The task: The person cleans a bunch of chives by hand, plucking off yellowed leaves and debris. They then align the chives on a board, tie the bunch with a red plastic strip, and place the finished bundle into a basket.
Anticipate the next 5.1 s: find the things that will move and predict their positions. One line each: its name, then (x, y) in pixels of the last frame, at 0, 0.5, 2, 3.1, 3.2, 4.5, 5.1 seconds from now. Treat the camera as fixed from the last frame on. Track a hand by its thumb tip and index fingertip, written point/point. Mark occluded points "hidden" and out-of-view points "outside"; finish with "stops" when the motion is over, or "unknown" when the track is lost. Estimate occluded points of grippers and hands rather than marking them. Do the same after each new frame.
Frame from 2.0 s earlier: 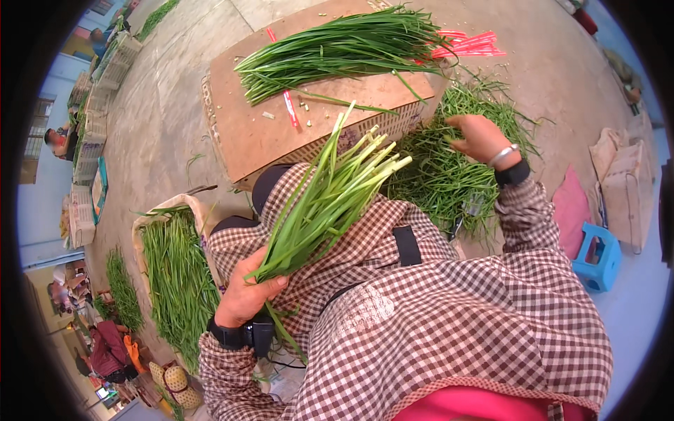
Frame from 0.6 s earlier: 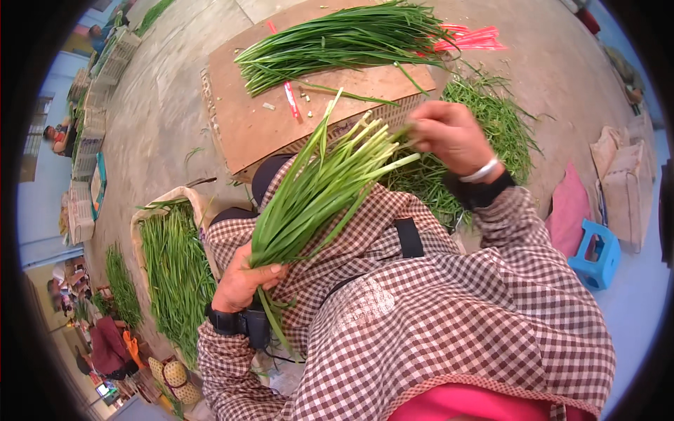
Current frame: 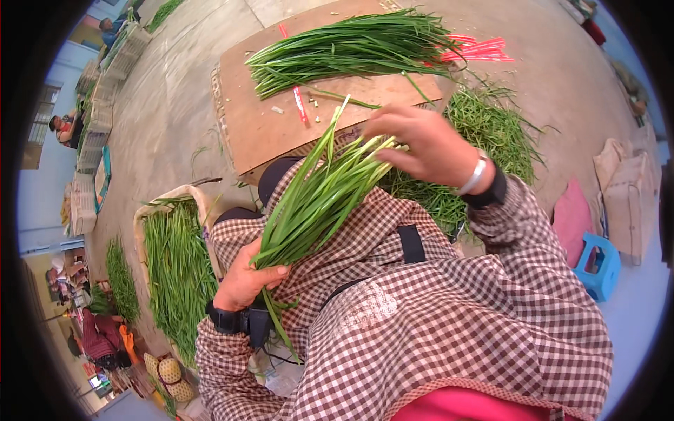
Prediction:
bunch of green chives with pale stems: (318, 200) (318, 200) (311, 212) (313, 207) (310, 205) (312, 206) (307, 209)
left hand: (290, 267)/(292, 242) (291, 264)/(294, 229) (269, 267)/(283, 250) (275, 271)/(282, 255) (270, 269)/(281, 254) (284, 271)/(283, 258) (285, 270)/(285, 255)
right hand: (381, 150)/(371, 130) (355, 173)/(347, 163) (387, 170)/(378, 161) (464, 139)/(467, 141) (462, 150)/(464, 153) (401, 130)/(396, 130) (371, 167)/(367, 161)

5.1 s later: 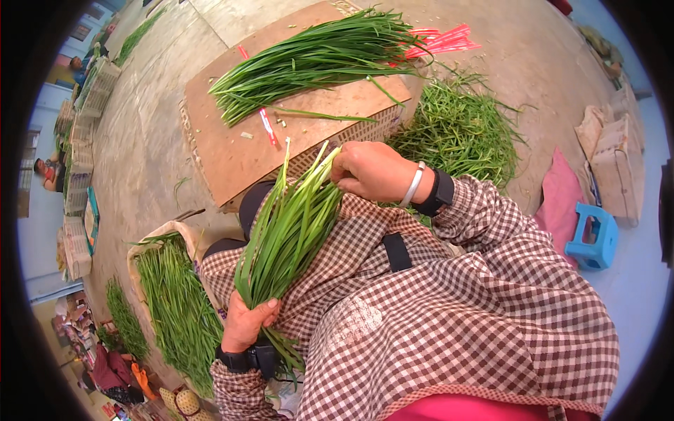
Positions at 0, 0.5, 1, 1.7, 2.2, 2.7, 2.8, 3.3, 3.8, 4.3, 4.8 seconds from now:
bunch of green chives with pale stems: (289, 234) (289, 229) (278, 238) (276, 248) (284, 237) (285, 238) (283, 238) (287, 236) (311, 224) (307, 239) (322, 255)
left hand: (276, 296)/(275, 281) (259, 296)/(271, 277) (253, 301)/(279, 310) (262, 297)/(295, 297) (268, 295)/(301, 287) (274, 294)/(300, 294) (274, 295)/(297, 293) (291, 302)/(299, 287) (287, 303)/(275, 261) (296, 339)/(271, 282) (334, 203)/(320, 158)
right hand: (345, 182)/(341, 176) (352, 157)/(347, 156) (432, 169)/(433, 166) (292, 161)/(293, 161) (312, 187)/(313, 174) (345, 133)/(345, 129) (383, 116)/(383, 113) (353, 149)/(335, 153) (360, 117)/(311, 127) (324, 135)/(313, 140) (315, 137)/(311, 144)

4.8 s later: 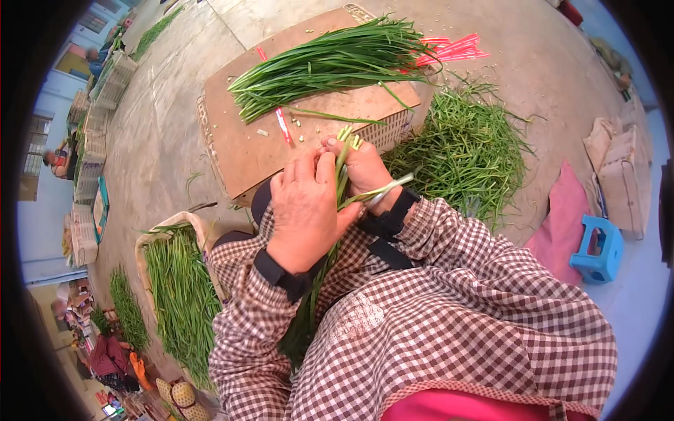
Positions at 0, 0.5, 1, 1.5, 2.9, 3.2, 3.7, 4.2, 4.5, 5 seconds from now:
bunch of green chives with pale stems: (330, 247) (331, 224) (332, 226) (330, 216) (308, 161) (246, 181) (212, 219) (188, 222) (196, 190) (261, 118)
left hand: (345, 197)/(334, 153) (322, 171)/(316, 160) (336, 161)/(332, 160) (305, 154)/(302, 149) (385, 217)/(400, 201) (248, 201)/(295, 137) (219, 270)/(239, 180) (247, 219)/(240, 202) (252, 191)/(250, 177) (285, 135)/(299, 117)
right hand: (330, 135)/(326, 142) (343, 126)/(329, 136) (333, 133)/(326, 139) (329, 135)/(328, 137) (358, 84)/(351, 87) (323, 112)/(320, 111) (299, 261)/(285, 251) (295, 252)/(281, 231) (281, 205)/(281, 193) (312, 144)/(319, 140)

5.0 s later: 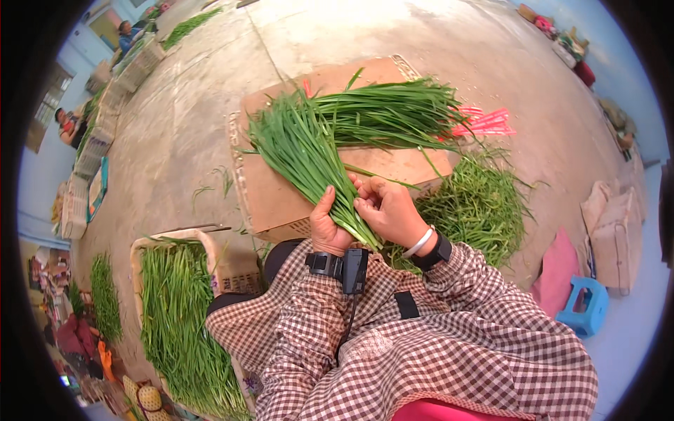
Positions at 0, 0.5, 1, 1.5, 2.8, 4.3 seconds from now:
left hand: (328, 183)/(341, 166) (346, 186)/(353, 178) (331, 186)/(351, 169) (332, 188)/(354, 171) (348, 188)/(354, 180) (343, 184)/(354, 173)
right hand: (357, 200)/(364, 197) (371, 215)/(376, 205) (381, 191)/(378, 186) (374, 195)/(375, 177) (373, 227)/(379, 214) (533, 171)/(517, 160)

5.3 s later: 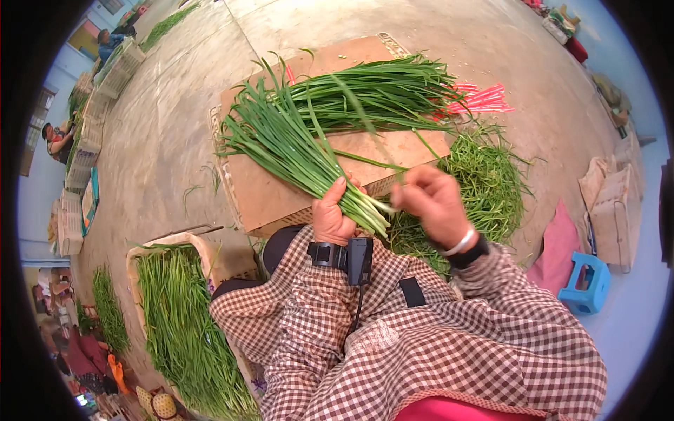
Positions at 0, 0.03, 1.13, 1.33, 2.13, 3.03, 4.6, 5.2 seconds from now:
bunch of green chives with pale stems: (293, 149) (290, 150) (342, 130) (334, 126) (331, 141) (329, 136) (383, 101) (393, 208)
left hand: (340, 179)/(341, 166) (340, 178)/(341, 165) (319, 173)/(331, 176) (328, 169)/(355, 172) (360, 166)/(377, 159) (357, 190)/(369, 166) (344, 173)/(344, 152) (359, 199)/(361, 185)
right hand: (403, 183)/(404, 186) (419, 178)/(419, 182) (369, 187)/(351, 193) (371, 189)/(351, 198) (397, 176)/(397, 177) (371, 182)/(380, 176) (357, 229)/(336, 181) (382, 222)/(362, 157)

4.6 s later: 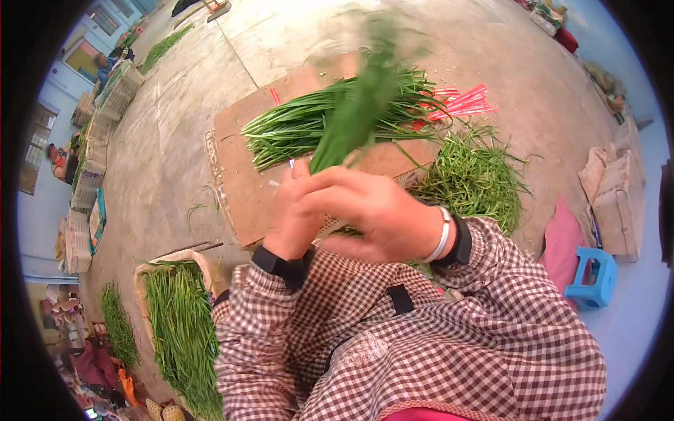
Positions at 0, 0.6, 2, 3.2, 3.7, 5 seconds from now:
bunch of green chives with pale stems: (353, 116) (369, 218) (298, 123) (271, 152) stops
handful of untrimmed chives with yellowish stems: hidden hidden hidden (180, 325) (191, 317) (179, 325)
left hand: (329, 187)/(327, 166) (338, 211)/(339, 197) (265, 139)/(254, 129) (197, 298)/(170, 287) (205, 291)/(192, 286) (172, 309)/(167, 305)
right hand: (333, 239)/(307, 195) (365, 231)/(339, 170) (330, 138)/(292, 101) (328, 146)/(285, 121) (304, 188)/(275, 174) (249, 252)/(239, 242)

